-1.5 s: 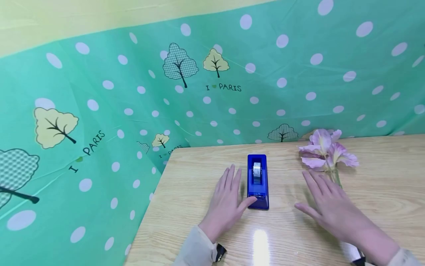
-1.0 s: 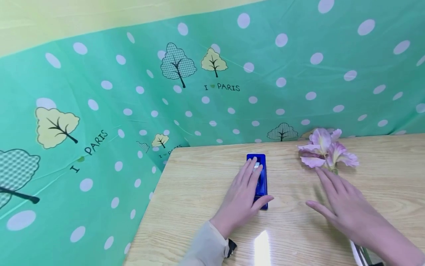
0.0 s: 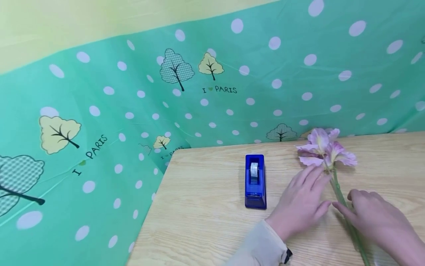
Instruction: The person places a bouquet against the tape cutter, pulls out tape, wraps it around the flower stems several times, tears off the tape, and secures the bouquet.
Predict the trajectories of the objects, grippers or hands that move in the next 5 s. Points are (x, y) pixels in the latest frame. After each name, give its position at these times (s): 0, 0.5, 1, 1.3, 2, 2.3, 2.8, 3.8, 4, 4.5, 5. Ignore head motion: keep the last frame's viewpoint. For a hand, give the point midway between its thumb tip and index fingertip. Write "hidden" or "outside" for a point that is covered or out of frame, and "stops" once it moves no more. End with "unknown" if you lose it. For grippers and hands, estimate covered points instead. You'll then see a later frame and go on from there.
pink flower bouquet: (328, 157) (328, 157) (326, 158) (324, 157) (323, 156) (316, 150) (291, 145) (235, 176) (227, 184) (210, 192) (210, 194)
left hand: (330, 189) (341, 197) (341, 199) (340, 196) (338, 189) (334, 181) (314, 172) (269, 192) (260, 198) (241, 202) (244, 207)
right hand: (342, 206) (343, 219) unknown

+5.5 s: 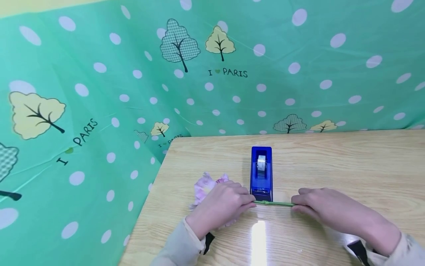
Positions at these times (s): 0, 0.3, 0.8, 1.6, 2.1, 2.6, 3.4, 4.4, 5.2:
right hand: (292, 215) (291, 216) (287, 209) (262, 183) (265, 185) (262, 185) (258, 185) (259, 199) (254, 209)

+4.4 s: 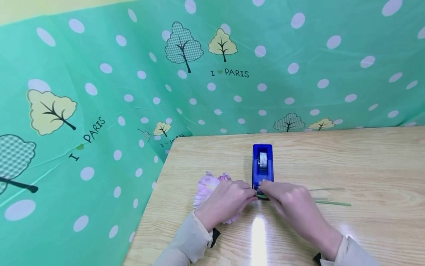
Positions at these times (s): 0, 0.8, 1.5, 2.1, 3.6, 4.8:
right hand: (261, 193) (257, 203) (257, 197) (256, 200) (262, 197) (259, 201)

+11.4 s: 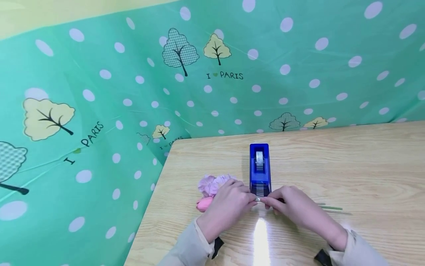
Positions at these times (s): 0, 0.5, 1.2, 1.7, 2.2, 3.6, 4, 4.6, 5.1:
right hand: (263, 206) (260, 203) (261, 202) (260, 196) (259, 195) (260, 192) stops

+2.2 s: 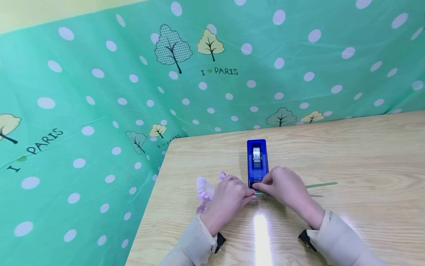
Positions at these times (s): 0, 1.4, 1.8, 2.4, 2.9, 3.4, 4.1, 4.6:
left hand: (254, 197) (253, 195) (253, 194) (254, 194) (255, 194) (257, 196) (260, 195) (254, 186)
right hand: (256, 192) (257, 188) (256, 188) (257, 189) (258, 188) (260, 191) (267, 190) (269, 157)

